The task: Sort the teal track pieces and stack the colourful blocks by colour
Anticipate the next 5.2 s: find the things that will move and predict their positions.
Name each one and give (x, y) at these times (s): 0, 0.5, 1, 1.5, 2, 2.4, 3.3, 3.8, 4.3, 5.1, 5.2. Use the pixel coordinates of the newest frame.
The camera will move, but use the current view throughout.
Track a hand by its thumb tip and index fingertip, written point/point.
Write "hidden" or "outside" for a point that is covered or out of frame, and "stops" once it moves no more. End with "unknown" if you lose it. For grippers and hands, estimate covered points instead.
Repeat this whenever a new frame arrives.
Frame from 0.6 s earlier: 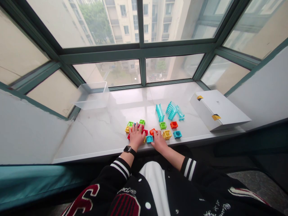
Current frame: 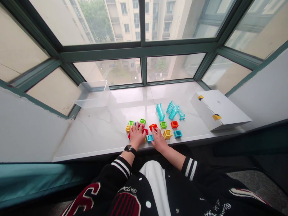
orange block: (153, 127) (153, 128) (153, 126) (147, 126) (155, 133) (155, 132) (158, 131) (159, 132) (176, 127) (180, 123) (178, 123)
left hand: (144, 131)/(142, 124) (144, 131)/(142, 124) (145, 129)/(146, 123) (148, 129)/(144, 122) (151, 136)/(154, 127) (153, 135)/(152, 126) (157, 137)/(154, 129) (158, 137)/(155, 131) (148, 131)/(145, 125) (147, 132)/(146, 128) (147, 132)/(146, 128)
right hand: (153, 141)/(152, 127) (151, 142)/(151, 128) (154, 137)/(154, 125) (154, 141)/(152, 130) (158, 138)/(157, 129) (158, 136)/(157, 130) (160, 135)/(159, 125) (158, 138)/(159, 125) (172, 132)/(176, 121) (176, 126)/(181, 118) (175, 125)/(179, 118)

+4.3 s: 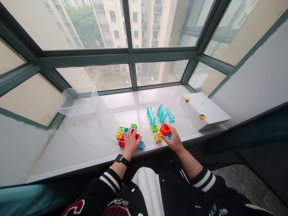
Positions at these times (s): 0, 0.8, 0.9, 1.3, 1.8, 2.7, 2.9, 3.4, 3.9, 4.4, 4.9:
orange block: (165, 130) (170, 126) (168, 125) stops
right hand: (162, 135)/(165, 124) (167, 128)/(170, 121) (166, 128)/(169, 121) (165, 128)/(166, 120) (165, 129)/(166, 121) (165, 129)/(167, 120) (165, 129)/(167, 120) (164, 129)/(167, 119) (168, 126)/(171, 119) (141, 150)/(141, 144) (145, 145)/(145, 135)

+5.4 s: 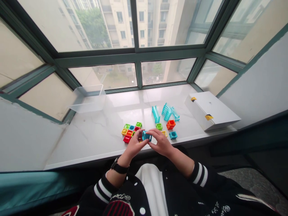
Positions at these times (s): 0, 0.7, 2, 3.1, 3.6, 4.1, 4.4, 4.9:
blue block: (146, 136) (148, 137) (185, 130) (178, 131) stops
left hand: (148, 139)/(145, 131) (148, 140)/(147, 134) (174, 139)/(172, 132) (179, 144)/(172, 133) unknown
right hand: (149, 142)/(146, 133) (150, 143)/(149, 132) (178, 135)/(184, 123) (173, 136)/(174, 128) (173, 136)/(174, 128) (172, 136)/(174, 128) (172, 137)/(174, 130) (171, 138)/(173, 134)

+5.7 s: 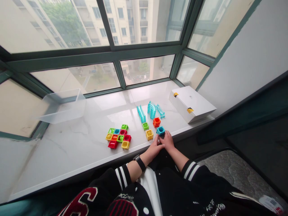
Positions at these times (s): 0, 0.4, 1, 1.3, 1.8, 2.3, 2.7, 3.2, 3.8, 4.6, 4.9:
red block: (113, 145) (113, 145) (113, 145) (113, 145) (113, 144) (116, 147) (118, 148) (120, 146) (122, 145) (124, 145) (127, 143)
left hand: (166, 146)/(160, 132) (151, 148)/(154, 142) (105, 147)/(108, 143) (103, 148)/(102, 144) (117, 147)/(111, 139) (118, 148)/(115, 140) (120, 150)/(116, 142) (121, 149)/(119, 138) (123, 150)/(121, 138) (121, 146)/(122, 140) (124, 145)/(125, 140)
right hand: (159, 135)/(161, 133) (159, 135)/(162, 134) (159, 135)/(162, 133) (168, 139)/(167, 128) (149, 137)/(143, 132) (133, 153)/(127, 144) (133, 152)/(128, 143) (123, 151)/(121, 139) (125, 151)/(122, 143) (126, 151)/(123, 138) (127, 149)/(125, 137)

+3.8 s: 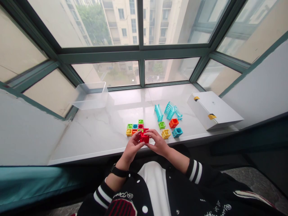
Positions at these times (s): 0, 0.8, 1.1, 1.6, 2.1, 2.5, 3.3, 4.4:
red block: (144, 137) (145, 137) (148, 137) (185, 119) (189, 123) (183, 125) stops
left hand: (145, 142)/(142, 131) (142, 138)/(142, 133) stops
right hand: (146, 143)/(144, 135) (146, 143)/(146, 131) (147, 142)/(148, 130) (182, 123)/(188, 113) (186, 124)/(191, 120) (180, 126)/(185, 122) stops

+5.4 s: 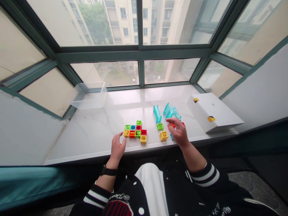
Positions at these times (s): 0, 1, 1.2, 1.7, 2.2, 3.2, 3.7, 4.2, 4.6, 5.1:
green block: (127, 127) (128, 132) (129, 134) (130, 136) (131, 135) (130, 135) (122, 135) (128, 134) (136, 136) (139, 138)
left hand: (125, 138)/(124, 133) (132, 143)/(133, 138) (133, 144)/(135, 138) (130, 142)/(131, 135) (129, 143)/(132, 137) (128, 141)/(131, 139) (120, 138)/(120, 139) (125, 135)/(125, 137) (134, 136)/(133, 139) (137, 139)/(135, 135)
right hand: (170, 124)/(167, 120) (145, 148)/(143, 139) (146, 147)/(145, 138) (146, 145)/(144, 135) (136, 147)/(133, 138) (137, 148)/(133, 140) (138, 149)/(133, 140) (137, 148)/(133, 136) (139, 142)/(136, 130) (142, 142)/(138, 133)

